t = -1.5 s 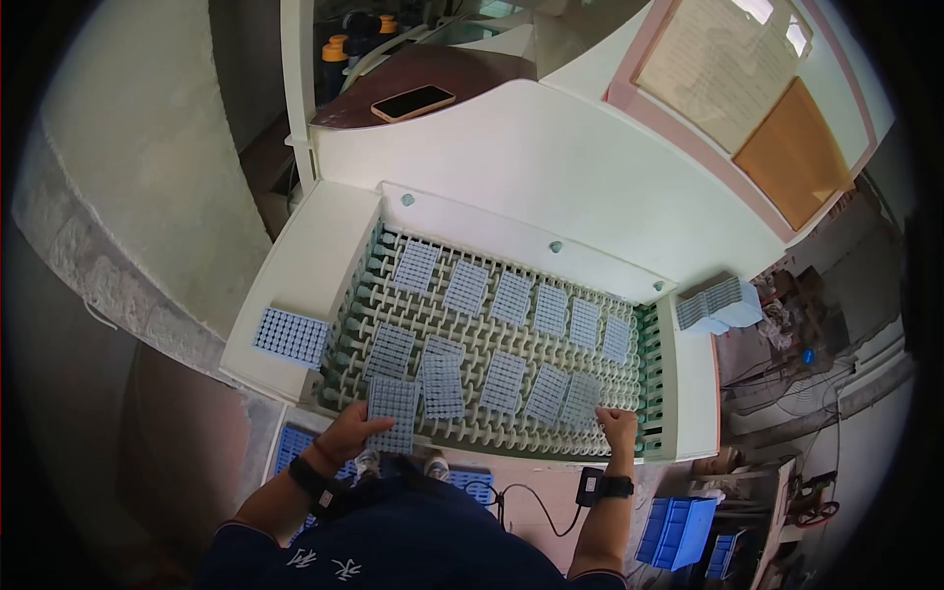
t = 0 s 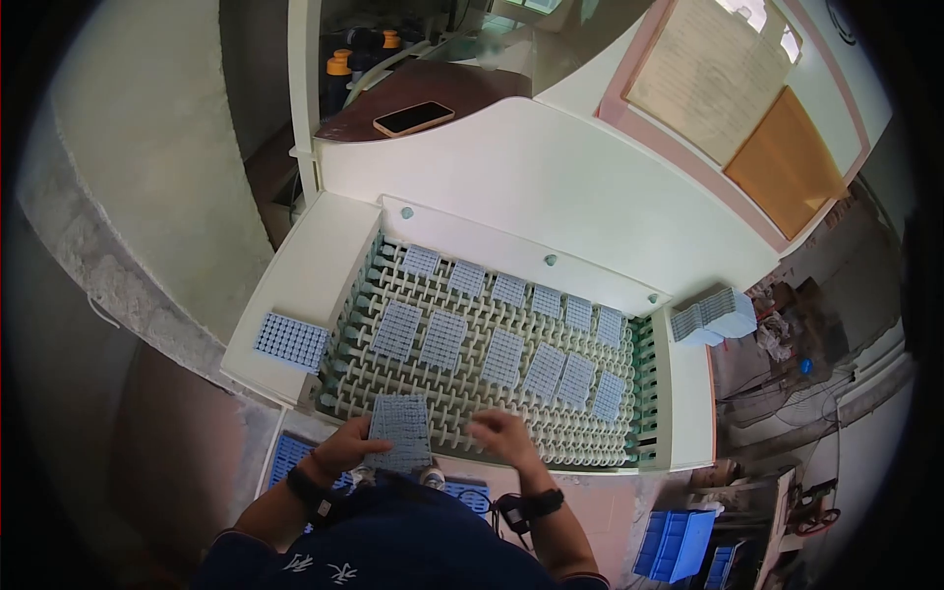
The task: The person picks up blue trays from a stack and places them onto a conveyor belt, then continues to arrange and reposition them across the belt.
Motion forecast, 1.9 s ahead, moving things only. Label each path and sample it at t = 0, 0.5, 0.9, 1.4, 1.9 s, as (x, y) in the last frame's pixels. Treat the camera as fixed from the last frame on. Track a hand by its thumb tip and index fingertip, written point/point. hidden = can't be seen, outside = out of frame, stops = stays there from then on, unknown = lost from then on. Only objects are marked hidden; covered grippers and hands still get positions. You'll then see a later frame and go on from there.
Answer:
stack of blue perforated trays: (400, 432) (342, 446) (363, 436) (348, 426) (411, 429)
blue perforated tray: hidden (388, 406) (371, 385) stops
blue perforated tray: hidden hidden hidden (468, 411) (526, 408)
left hand: (389, 446)/(401, 427) (323, 459)/(343, 441) (351, 449)/(362, 432) (347, 438)/(357, 423) (394, 443)/(409, 427)
right hand: (470, 427)/(474, 424) (409, 418)/(409, 424) (392, 437)/(393, 441) (484, 417)/(488, 425) (495, 436)/(497, 432)

